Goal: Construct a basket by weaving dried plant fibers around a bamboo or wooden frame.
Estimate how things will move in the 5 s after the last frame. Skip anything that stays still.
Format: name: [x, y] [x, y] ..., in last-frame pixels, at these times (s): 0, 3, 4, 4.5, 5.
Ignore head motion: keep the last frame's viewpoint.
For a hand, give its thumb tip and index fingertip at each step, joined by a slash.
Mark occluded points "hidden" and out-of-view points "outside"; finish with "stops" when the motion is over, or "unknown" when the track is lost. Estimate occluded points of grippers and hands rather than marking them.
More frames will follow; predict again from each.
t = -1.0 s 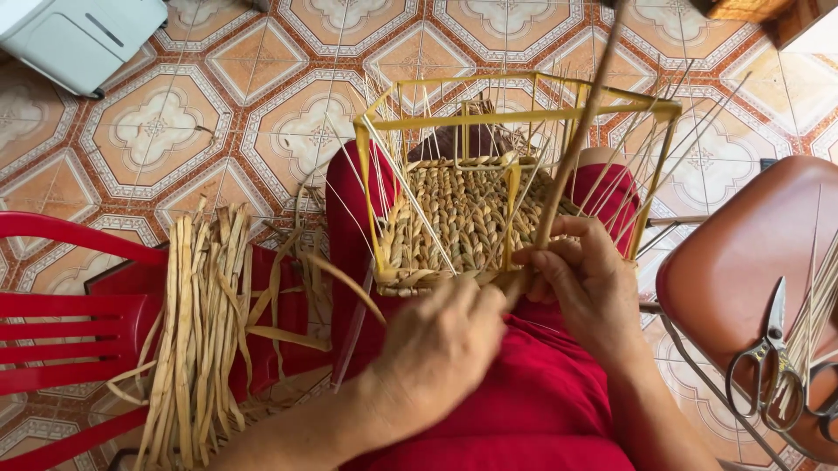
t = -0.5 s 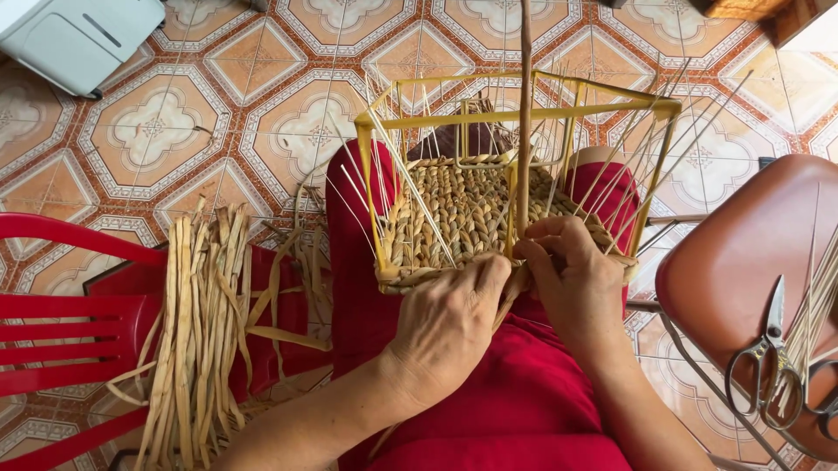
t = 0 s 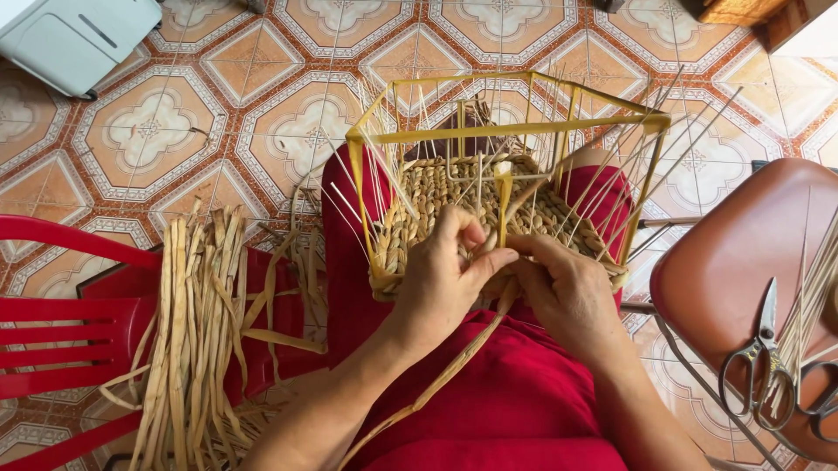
woven basket with yellow frame: [498, 199] [554, 171] hidden hidden [497, 185]
dried fiber strand: hidden hidden [141, 259] [151, 270] [37, 276]
bundle of dried plant fibers: [194, 334] [187, 323] [172, 310] [210, 310] [204, 340]
left hand: [505, 248]/[481, 237] [233, 275]/[235, 276] [178, 276]/[174, 271] [164, 287]/[140, 290] [63, 284]/[80, 280]
right hand: [521, 262]/[511, 250] [694, 203]/[674, 205] unknown

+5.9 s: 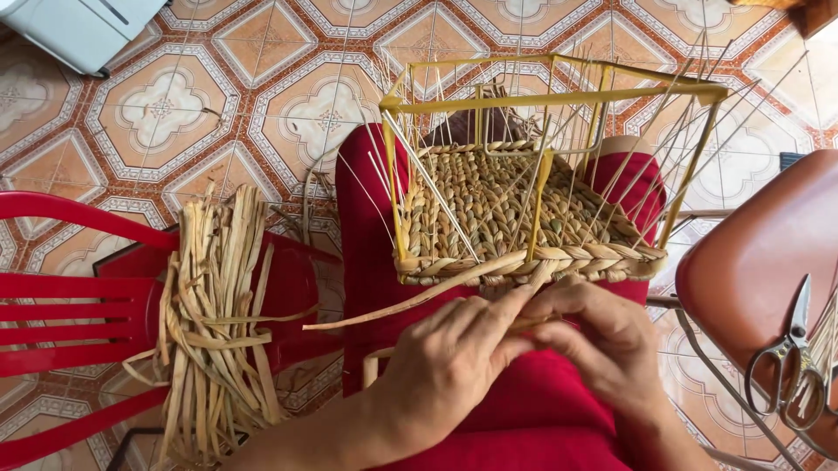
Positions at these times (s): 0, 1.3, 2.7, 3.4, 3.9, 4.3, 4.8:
dried fiber strand: [511, 324] [416, 272] [514, 275] [428, 306] [445, 287] [377, 175] [485, 333]
left hand: [527, 349]/[521, 283] [520, 263]/[513, 264] [517, 254]/[517, 250] [483, 313]/[490, 269] [453, 304]/[465, 270] [478, 292]/[466, 266] [504, 306]/[503, 263]
right hand: [548, 319]/[544, 306] [552, 251]/[548, 227] [549, 255]/[544, 246] [541, 249]/[528, 247] [543, 268]/[531, 249] [512, 259]/[518, 249] [507, 280]/[495, 252]

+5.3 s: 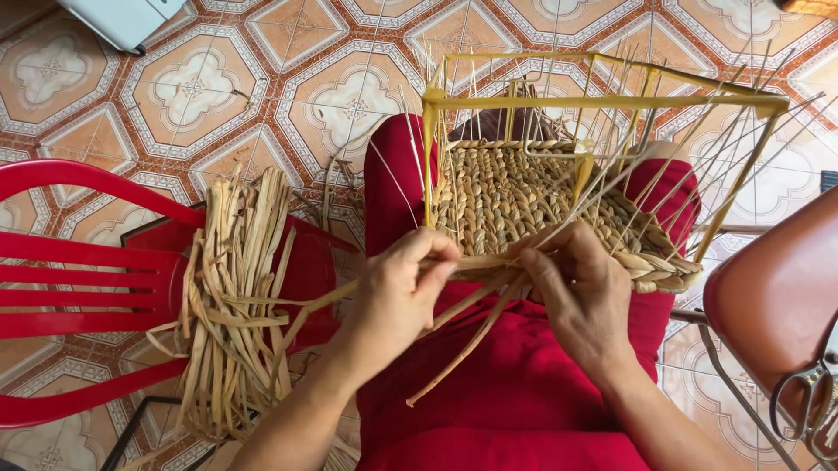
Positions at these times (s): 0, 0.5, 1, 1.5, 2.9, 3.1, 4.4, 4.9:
dried fiber strand: [360, 285] [352, 276] [464, 265] [558, 199] [442, 267] [395, 273] [357, 228] [356, 241]
left hand: [454, 260]/[450, 252] [492, 284]/[481, 274] [493, 309]/[488, 285] [509, 239]/[500, 242] [432, 278]/[446, 257] [398, 253]/[428, 266] [457, 285]/[419, 253] [453, 288]/[431, 273]
right hand: [526, 253]/[528, 243] [545, 245]/[549, 245] [501, 272]/[505, 249] [532, 253]/[534, 245] [518, 267]/[504, 254] [475, 266]/[477, 246] [501, 233]/[503, 234] [531, 221]/[510, 217]

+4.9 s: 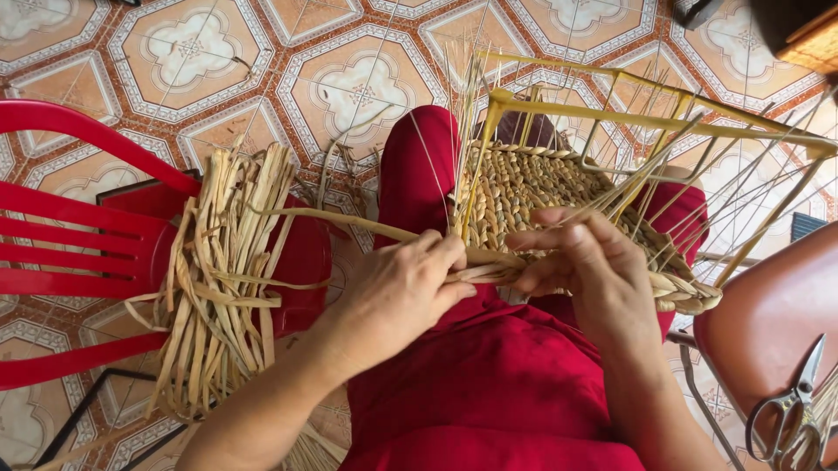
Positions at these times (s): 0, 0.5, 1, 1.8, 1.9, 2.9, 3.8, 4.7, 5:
woven basket with yellow frame: [605, 194] [593, 195] [590, 194] [554, 185] [555, 186] [582, 197] [593, 195] [573, 198] [573, 197]
dried fiber strand: [380, 229] [332, 220] [446, 268] [396, 332] [407, 322] [413, 322] [444, 289] [411, 349] [410, 332]
dried fiber strand: hidden hidden hidden hidden hidden [133, 178] [425, 313] [442, 235] [429, 231]
left hand: [472, 289]/[451, 271] [452, 282]/[442, 271] [457, 240]/[465, 221] [356, 231]/[357, 231] [317, 221]/[318, 209] [157, 208]/[167, 201] [418, 332]/[422, 311] [460, 242]/[465, 232] [458, 246]/[459, 231]
right hand: [565, 233]/[542, 226] [482, 283]/[484, 240] [496, 241]/[512, 228] [550, 257]/[539, 241] [563, 257]/[554, 250] [574, 267]/[561, 256] [544, 296]/[557, 288] [493, 245]/[492, 219] [493, 249]/[490, 223]

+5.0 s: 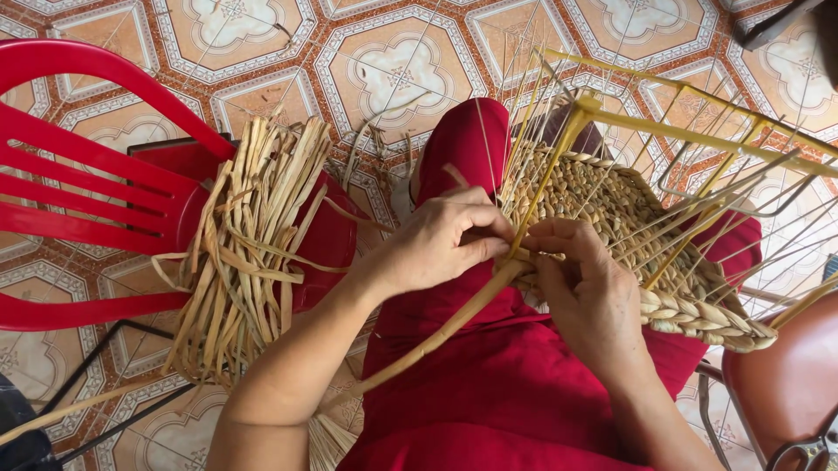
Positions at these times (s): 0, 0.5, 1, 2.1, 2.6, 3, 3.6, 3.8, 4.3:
woven basket with yellow frame: [642, 216] [644, 216] [671, 217] [589, 175] [607, 164] [566, 169] [584, 166] [574, 166] [587, 166]
dried fiber strand: [478, 229] [493, 262] [469, 267] [674, 169] [630, 217] [739, 176] outside [814, 227] [809, 317]
left hand: [507, 249]/[509, 233] [497, 274]/[504, 247] [505, 251]/[512, 241] [417, 179]/[423, 148] [450, 161]/[444, 133] [697, 294]/[701, 290] [718, 256]/[740, 255] [722, 250]/[719, 250] [721, 313]/[773, 260]
right hand: [543, 257]/[545, 230] [547, 263]/[540, 235] [512, 251]/[537, 248] [750, 282]/[757, 269] [727, 280]/[744, 258] [715, 280]/[722, 272] [755, 285]/[740, 268] [736, 285]/[724, 277] [728, 268]/[724, 262]

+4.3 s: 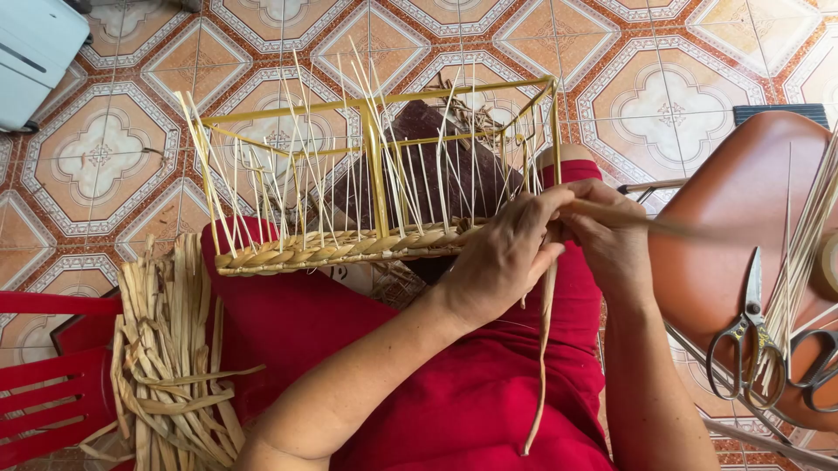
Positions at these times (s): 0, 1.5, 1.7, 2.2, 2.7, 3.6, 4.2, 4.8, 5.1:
dried fiber strand: [635, 220] [519, 228] [488, 216] [464, 284] [444, 329] [495, 220] [506, 144] [417, 214] [473, 220]
left hand: [563, 253]/[561, 193] [522, 227]/[518, 216] [506, 221]/[499, 224] [503, 207]/[517, 188] [519, 209]/[537, 197] [482, 225]/[486, 212] [496, 194]/[504, 184] [475, 226]/[456, 190] [472, 237]/[461, 202]
right hand: [562, 202]/[556, 197] [601, 179]/[584, 181] [538, 218]/[527, 193] [537, 208]/[536, 199] [529, 207]/[516, 202] [592, 177]/[581, 186] [524, 203]/[522, 200] [517, 214]/[504, 205] [532, 192]/[524, 192]

